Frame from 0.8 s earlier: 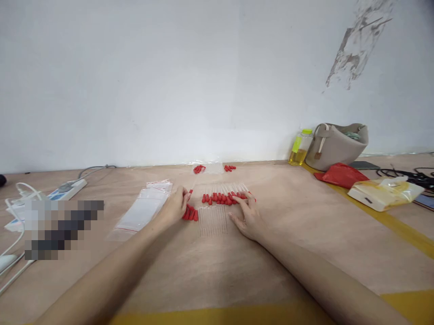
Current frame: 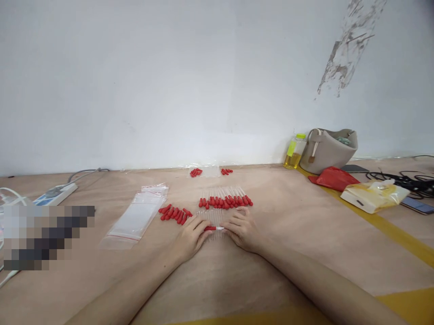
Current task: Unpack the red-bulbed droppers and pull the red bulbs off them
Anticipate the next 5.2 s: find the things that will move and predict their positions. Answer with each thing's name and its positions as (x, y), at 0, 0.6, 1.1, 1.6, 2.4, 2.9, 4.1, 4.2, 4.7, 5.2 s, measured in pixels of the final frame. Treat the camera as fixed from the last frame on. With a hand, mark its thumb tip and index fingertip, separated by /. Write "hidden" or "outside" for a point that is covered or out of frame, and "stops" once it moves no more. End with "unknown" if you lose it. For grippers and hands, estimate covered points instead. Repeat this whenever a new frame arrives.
red dropper bulb: (210, 228) (210, 236) (169, 203) (167, 206) hidden hidden hidden hidden hidden hidden
clear glass dropper tube: (222, 228) (220, 235) (230, 213) hidden hidden hidden hidden hidden hidden hidden
red dropper bulb: (201, 202) (201, 202) (201, 202) (201, 202) (201, 202) hidden (210, 242) (210, 242) (168, 207) hidden
clear glass dropper tube: hidden hidden hidden hidden hidden hidden (220, 241) (220, 241) (234, 212) hidden
left hand: (210, 231)/(212, 227) (209, 236)/(209, 238) (168, 206)/(172, 199) (167, 208)/(166, 205) (197, 199)/(193, 203) unknown
right hand: (224, 230)/(220, 226) (226, 235)/(224, 235) (236, 215)/(232, 216) (223, 231)/(223, 222) (223, 238)/(221, 217) (226, 232)/(225, 212) (225, 241)/(223, 242) (225, 241)/(224, 242) (241, 216)/(238, 218) (239, 217)/(237, 221)

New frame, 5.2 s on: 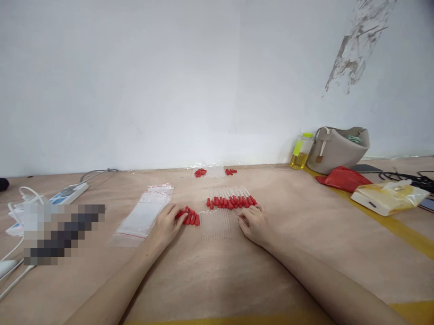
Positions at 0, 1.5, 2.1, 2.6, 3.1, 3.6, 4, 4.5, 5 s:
red dropper bulb: hidden (217, 205) (216, 230) (216, 236) (195, 227) (168, 204) (175, 206) hidden hidden
clear glass dropper tube: hidden hidden (228, 230) (227, 235) (239, 219) (235, 219) hidden hidden hidden
left hand: (185, 213)/(185, 211) (220, 208)/(223, 206) (211, 234)/(218, 226) (215, 237)/(215, 237) (197, 229)/(201, 228) (165, 209)/(164, 199) (176, 208)/(175, 204) (169, 205)/(169, 204) (209, 200)/(204, 202)
right hand: (244, 218)/(242, 221) (236, 223)/(238, 210) (232, 230)/(230, 229) (233, 234)/(232, 236) (243, 220)/(240, 222) (240, 221)/(238, 221) (234, 234)/(233, 222) (234, 232)/(233, 220) (236, 229)/(233, 218)

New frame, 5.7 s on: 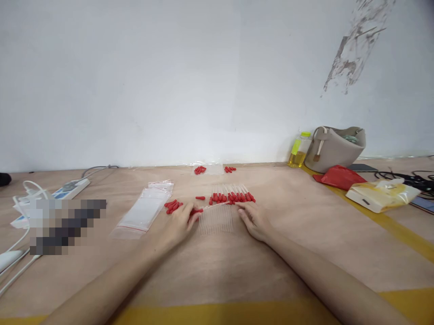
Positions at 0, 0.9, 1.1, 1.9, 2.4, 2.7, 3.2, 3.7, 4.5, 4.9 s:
red dropper bulb: (198, 210) (210, 231) (211, 234) (156, 196) (168, 201) (167, 202) (166, 202) hidden hidden hidden
clear glass dropper tube: (216, 206) (220, 230) (221, 233) (236, 209) hidden hidden hidden hidden hidden hidden
left hand: (199, 211)/(197, 213) (211, 235)/(211, 230) (211, 237)/(211, 234) (156, 199)/(158, 192) (168, 200)/(166, 200) (165, 199)/(165, 200) (160, 198)/(161, 200) (202, 198)/(203, 196) (199, 196)/(191, 200) (216, 205)/(207, 203)
right hand: (241, 211)/(235, 205) (225, 230)/(222, 231) (227, 233)/(225, 234) (244, 213)/(242, 214) (232, 223)/(232, 217) (230, 228)/(231, 216) (231, 226)/(232, 211) (232, 225)/(232, 209) (235, 221)/(234, 208) (235, 221)/(234, 208)

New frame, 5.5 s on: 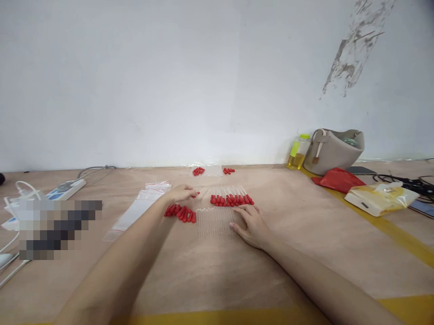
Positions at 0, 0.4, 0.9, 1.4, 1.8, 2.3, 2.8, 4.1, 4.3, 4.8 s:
red dropper bulb: (193, 196) (203, 228) (208, 234) (197, 234) (161, 199) (163, 205) hidden hidden hidden hidden
clear glass dropper tube: (203, 191) (218, 221) (218, 234) (227, 229) (237, 213) hidden hidden hidden hidden hidden
red dropper bulb: hidden hidden hidden hidden hidden hidden hidden (211, 225) (211, 228) (211, 234)
clear glass dropper tube: hidden hidden hidden hidden hidden hidden hidden (226, 223) (223, 229) (221, 233)
left hand: (197, 195)/(193, 198) (200, 230)/(199, 231) (210, 238)/(211, 234) (198, 237)/(201, 237) (159, 202)/(163, 195) (165, 204)/(163, 200) (203, 203)/(201, 203) (206, 227)/(211, 223) (209, 232)/(213, 225) (205, 237)/(209, 236)
right hand: (233, 224)/(233, 211) (229, 229)/(226, 212) (224, 234)/(220, 234) (236, 228)/(233, 232) (244, 215)/(242, 217) (235, 222)/(235, 220) (231, 227)/(233, 217) (231, 224)/(227, 215) (227, 229)/(223, 228) (228, 233)/(225, 236)

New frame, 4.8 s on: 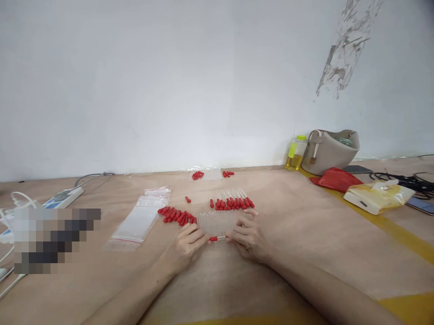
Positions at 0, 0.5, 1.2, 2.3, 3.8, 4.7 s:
red dropper bulb: (213, 239) (159, 203) (168, 208) hidden hidden hidden
clear glass dropper tube: (223, 237) (239, 211) hidden hidden hidden hidden
red dropper bulb: (212, 203) (212, 203) (212, 203) (202, 217) (227, 239) (250, 209)
clear glass dropper tube: hidden hidden hidden (217, 211) (215, 237) (199, 214)
left hand: (207, 242)/(210, 241) (157, 206)/(160, 200) (178, 206)/(178, 205) (201, 218)/(204, 217) (207, 239)/(214, 236) (183, 223)/(195, 216)
right hand: (230, 237)/(227, 240) (246, 213)/(242, 213) (238, 225)/(237, 222) (242, 219)/(244, 202) (222, 242)/(221, 236) (250, 212)/(244, 212)

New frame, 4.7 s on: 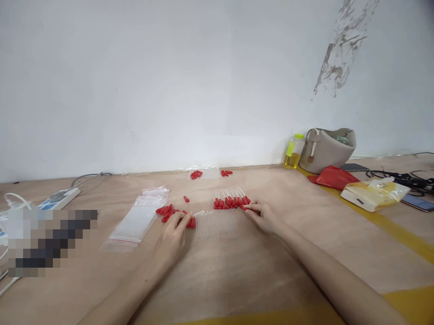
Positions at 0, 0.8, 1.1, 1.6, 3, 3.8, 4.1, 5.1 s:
red dropper bulb: (248, 209) (245, 214) (243, 215) (240, 217) stops
clear glass dropper tube: (197, 214) (202, 226) hidden hidden hidden hidden hidden hidden
red dropper bulb: hidden hidden hidden (237, 200) (222, 242) (249, 211) stops
clear glass dropper tube: hidden hidden hidden hidden (211, 242) (198, 215) (202, 220) hidden
left hand: (181, 224)/(193, 216) (202, 236)/(205, 232) (204, 245)/(204, 232) (198, 242)/(202, 230) (208, 241)/(209, 242) (192, 224)/(200, 217) (201, 231)/(204, 220) (207, 241)/(206, 227)
right hand: (248, 212)/(242, 212) (241, 217)/(243, 217) (241, 215)/(242, 217) (230, 199)/(236, 202) (223, 243)/(224, 243) (248, 214)/(247, 214) (245, 214)/(245, 216) (249, 214)/(246, 211)

